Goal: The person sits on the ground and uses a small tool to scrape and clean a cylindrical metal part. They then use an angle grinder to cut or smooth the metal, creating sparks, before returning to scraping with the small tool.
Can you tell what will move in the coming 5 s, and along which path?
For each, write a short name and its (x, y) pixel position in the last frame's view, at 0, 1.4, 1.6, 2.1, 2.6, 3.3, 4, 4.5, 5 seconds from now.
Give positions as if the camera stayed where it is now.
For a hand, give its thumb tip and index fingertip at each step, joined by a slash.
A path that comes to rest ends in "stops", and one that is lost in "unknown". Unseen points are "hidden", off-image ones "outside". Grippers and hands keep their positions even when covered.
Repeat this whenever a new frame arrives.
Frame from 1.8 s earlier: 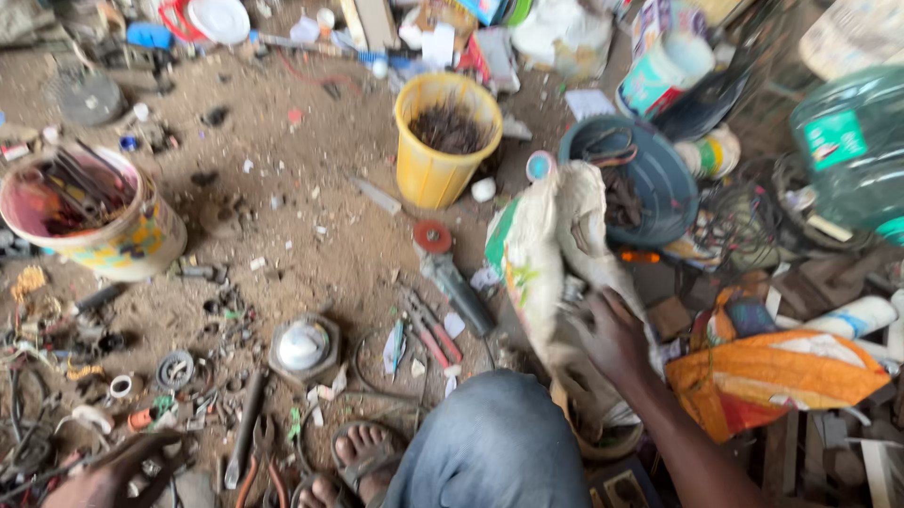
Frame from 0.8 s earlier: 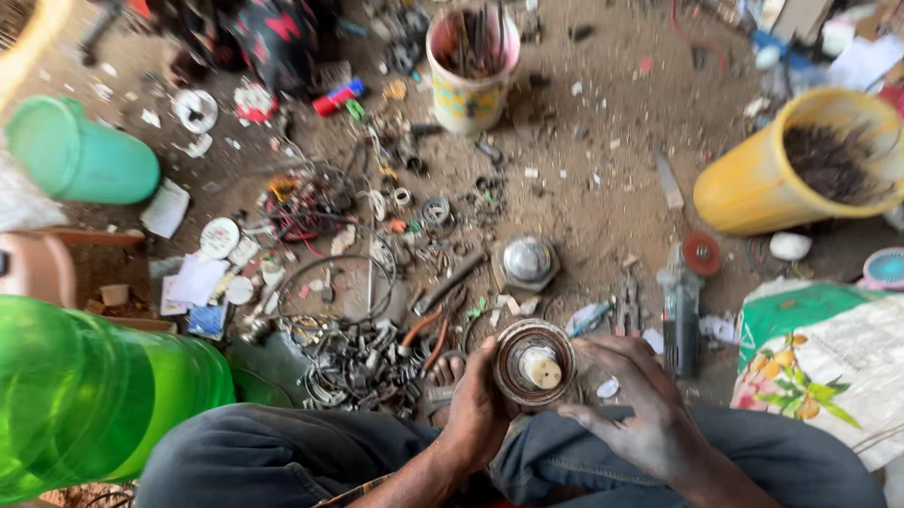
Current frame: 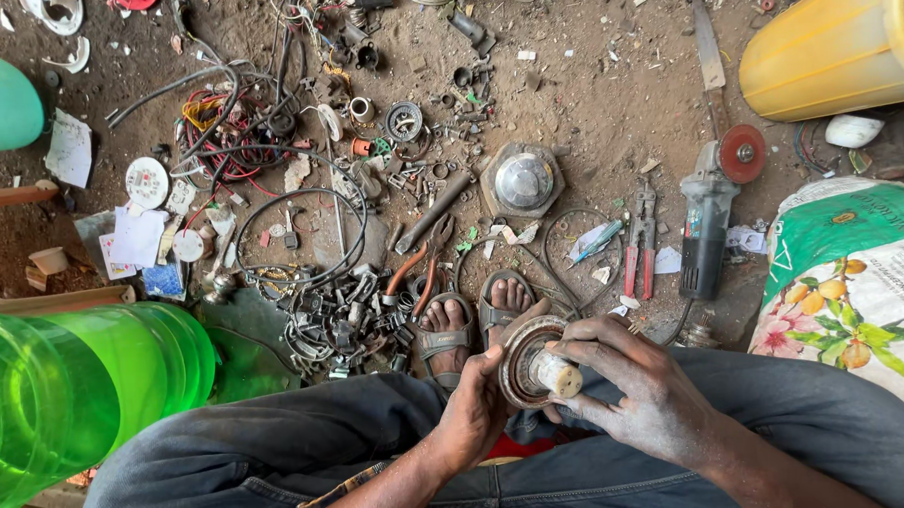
round flanged metal part with cylindrical stem: (540, 364) (530, 388) (530, 388) (541, 385) (531, 374) (497, 350) (470, 378) (469, 372) (487, 366)
shiny domed metal cap: (524, 179) (524, 179) (524, 179) (524, 179) (524, 179) (524, 179) (524, 179) (552, 121) (633, 39)
left hand: (497, 347)/(537, 320) (489, 345)/(542, 331) (488, 338)/(547, 335) (503, 359)/(536, 325) (549, 421)/(534, 335) (516, 381)/(487, 326) (496, 393)/(458, 349) (493, 385)/(451, 344) (506, 387)/(467, 337)
right hand: (562, 406)/(554, 349) (565, 393)/(548, 348) (568, 388)/(551, 349) (571, 379)/(558, 354) (559, 388)/(548, 345) (553, 366)/(547, 327) (546, 219)/(563, 184) (560, 141)/(561, 120) (866, 162)/(888, 133)

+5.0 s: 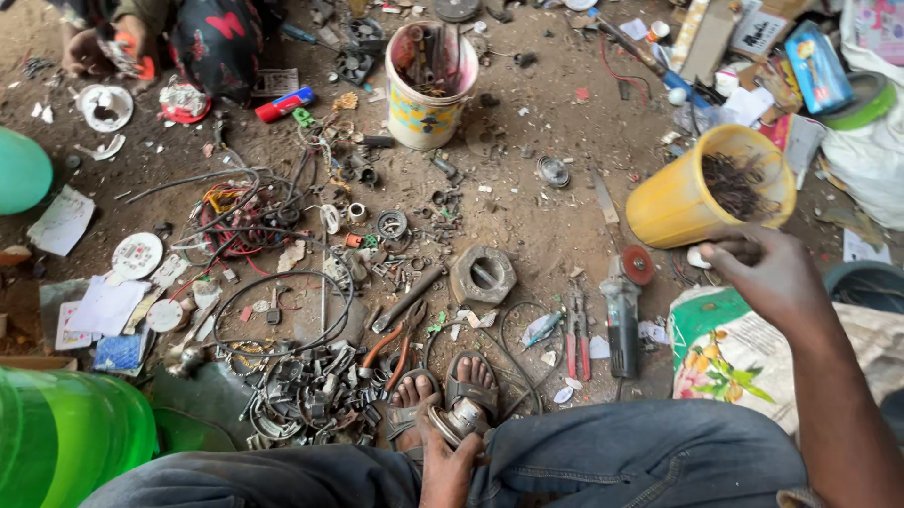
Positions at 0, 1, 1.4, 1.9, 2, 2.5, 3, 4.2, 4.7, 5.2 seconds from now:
round flanged metal part with cylindrical stem: (458, 422) (483, 429) (496, 431) (512, 443) (512, 445) (516, 446) (513, 448) (465, 424) (453, 431) (459, 440)
small teal-handled screwdriver: (542, 330) (542, 330) (542, 330) (542, 330) (542, 330) (542, 330) (542, 330) (542, 330) (538, 338) (558, 414)
left hand: (476, 439)/(439, 397) (497, 453)/(486, 393) (508, 463)/(489, 394) (530, 492)/(496, 397) (533, 496)/(501, 401) (534, 499)/(509, 398) (518, 457)/(515, 405) (430, 402)/(469, 392) (423, 407)/(459, 387) (438, 426)/(466, 398)
right hand: (704, 249)/(713, 234) (596, 387)/(600, 363) (550, 446)/(538, 396) (543, 459)/(528, 415) (547, 458)/(526, 416) (543, 463)/(531, 420) (543, 468)/(528, 425) (649, 304)/(653, 302) (555, 344)/(543, 332) (586, 434)/(568, 413)

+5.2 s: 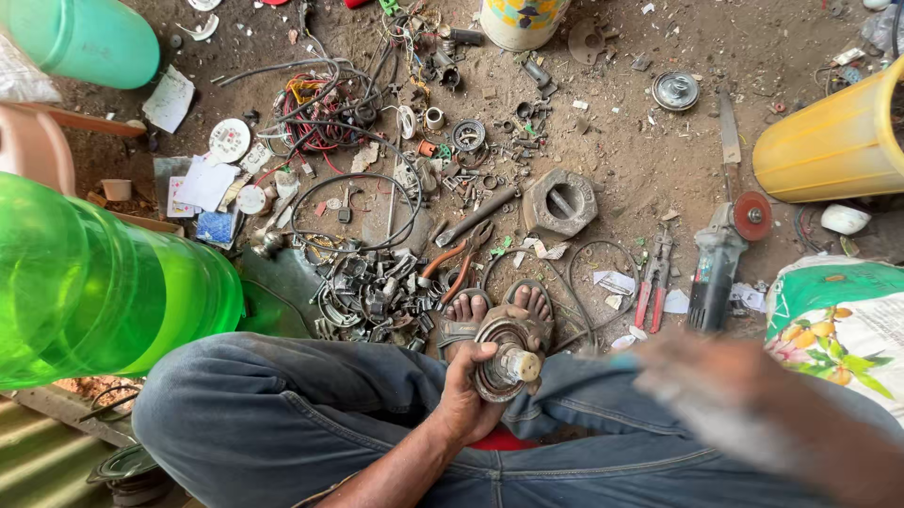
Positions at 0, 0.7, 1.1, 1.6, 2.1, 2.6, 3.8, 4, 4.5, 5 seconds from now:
round flanged metal part with cylindrical stem: (507, 363) (497, 367) (484, 344) (477, 338) (487, 342) (482, 337) (489, 340) (487, 338) (497, 337) (507, 363)
small teal-handled screwdriver: (626, 363) (528, 375) (535, 356) (533, 360) (537, 348) (539, 338) (555, 350) (550, 339) (560, 340) (577, 360)
small cream disc with centre hole: hidden hidden hidden hidden (496, 328) (504, 345) (508, 340) (506, 345) (521, 351) (527, 376)
left hand: (488, 344)/(521, 323) (496, 368)/(510, 331) (482, 355)/(483, 312) (466, 343)/(464, 305) (463, 339)/(481, 294) (460, 337)/(485, 282) (469, 335)/(490, 295) (465, 334)/(491, 287) (500, 349)/(515, 289) (509, 351)/(534, 333)
right hand: (649, 389)/(633, 363) (593, 415)/(547, 375) (546, 391)/(533, 354) (521, 383)/(523, 353) (528, 377)/(532, 349) (544, 392)/(531, 346) (536, 377)/(536, 350) (546, 382)/(538, 347) (563, 395)/(549, 356) (554, 392)/(560, 382)

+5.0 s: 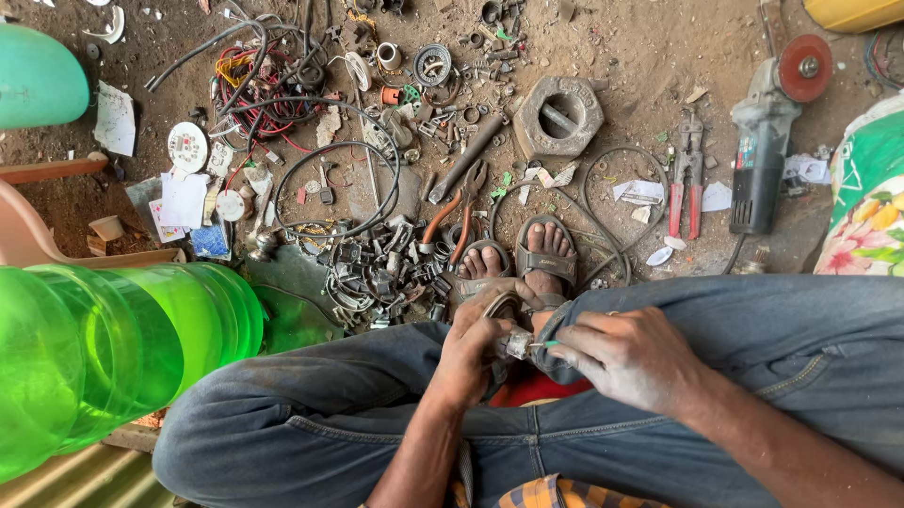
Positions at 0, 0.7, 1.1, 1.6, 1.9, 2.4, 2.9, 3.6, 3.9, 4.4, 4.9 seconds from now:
round flanged metal part with cylindrical stem: (506, 336) (507, 339) (501, 333) (491, 311) (467, 323) (479, 328) (494, 354) (489, 338) (471, 324) (476, 336) (483, 343)
small teal-handled screwdriver: (554, 344) (560, 340) (564, 325) (570, 318) (553, 320) (539, 333) (560, 346) (554, 326) (558, 324) (576, 307) (589, 315)
small cream disc with centre hole: (528, 344) (538, 341) (534, 326) (490, 280) (508, 303) (528, 323) (537, 348) (525, 320) (544, 299) (567, 276) (524, 292)
left hand: (503, 324)/(529, 296) (500, 321)/(546, 295) (488, 311)/(535, 282) (452, 295)/(470, 259) (442, 311)/(472, 267) (466, 334)/(491, 293) (478, 339)/(499, 315) (466, 314)/(481, 302) (435, 307)/(459, 287) (439, 323)/(495, 273) (457, 340)/(520, 258)
right hand: (560, 354)/(565, 343) (560, 350)/(550, 337) (552, 336)/(550, 328) (546, 323)/(550, 318) (549, 335)/(535, 312) (552, 354)/(532, 332) (547, 359)/(551, 348) (535, 331)/(537, 327) (537, 329)/(534, 330) (559, 314)/(555, 281) (561, 315)/(561, 259)

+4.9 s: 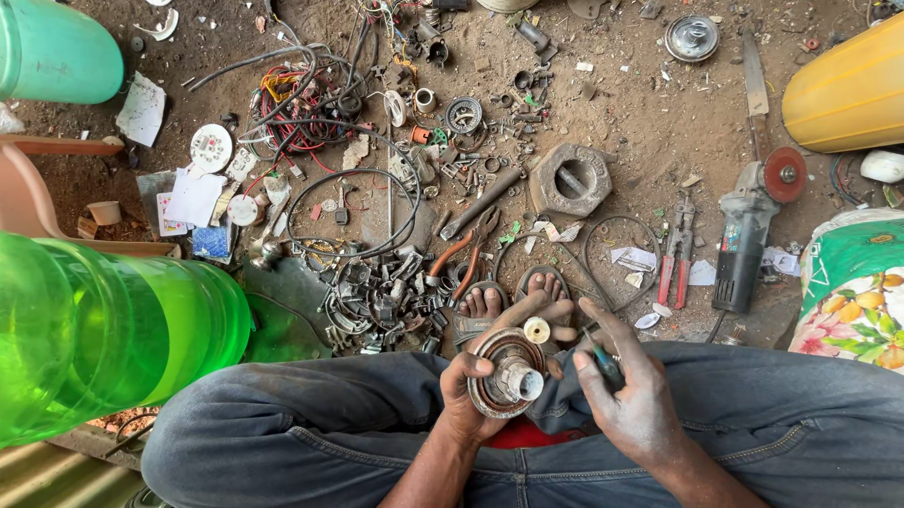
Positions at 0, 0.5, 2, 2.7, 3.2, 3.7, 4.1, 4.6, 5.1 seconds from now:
round flanged metal part with cylindrical stem: (507, 374) (499, 359) (521, 372) (541, 327) (579, 210) (587, 159) stops
small teal-handled screwdriver: (603, 360) (600, 342) (569, 383) (646, 330) (727, 238) (836, 113) stops
angle grinder with red disc: (749, 231) (749, 231) (749, 231) (749, 231) (749, 231) (786, 172) (791, 196) (790, 174) (793, 171)
small cream disc with centre hole: (537, 330) (582, 332) (518, 195) stops
left hand: (486, 367)/(547, 296) (485, 342)/(504, 283) (480, 337)/(546, 300) (526, 335)/(524, 296) (585, 210)/(552, 189) (591, 159)/(579, 143) (658, 261)/(651, 229) (681, 305)/(679, 263) (650, 305)/(657, 267)
right hand: (578, 356)/(585, 302) (581, 345)/(586, 320) (535, 409)/(526, 348) (634, 341)/(634, 331) (671, 271)/(677, 255) (750, 224)/(795, 208) (745, 243)/(739, 231) (725, 227)/(711, 219) (717, 227)/(738, 206)

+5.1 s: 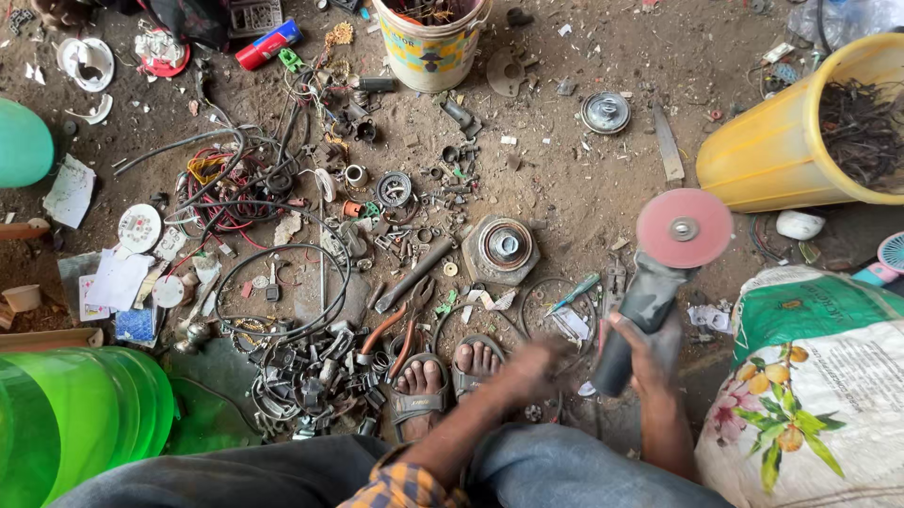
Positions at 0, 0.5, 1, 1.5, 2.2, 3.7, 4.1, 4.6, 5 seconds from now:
angle grinder with red disc: (653, 289) (576, 289) (557, 290) stops
left hand: (567, 390)/(573, 349) (502, 283)/(495, 218) (503, 289)/(493, 219) (502, 289)/(495, 221) (503, 287)/(497, 218) (505, 284)/(502, 219) (505, 285)/(504, 220) (513, 281)/(506, 220) (515, 286)/(505, 221)
right hand: (615, 319)/(635, 295) (574, 336)/(607, 290) (567, 339)/(606, 284) (562, 337)/(603, 280) (565, 336)/(611, 283) (574, 337)/(615, 283) stops

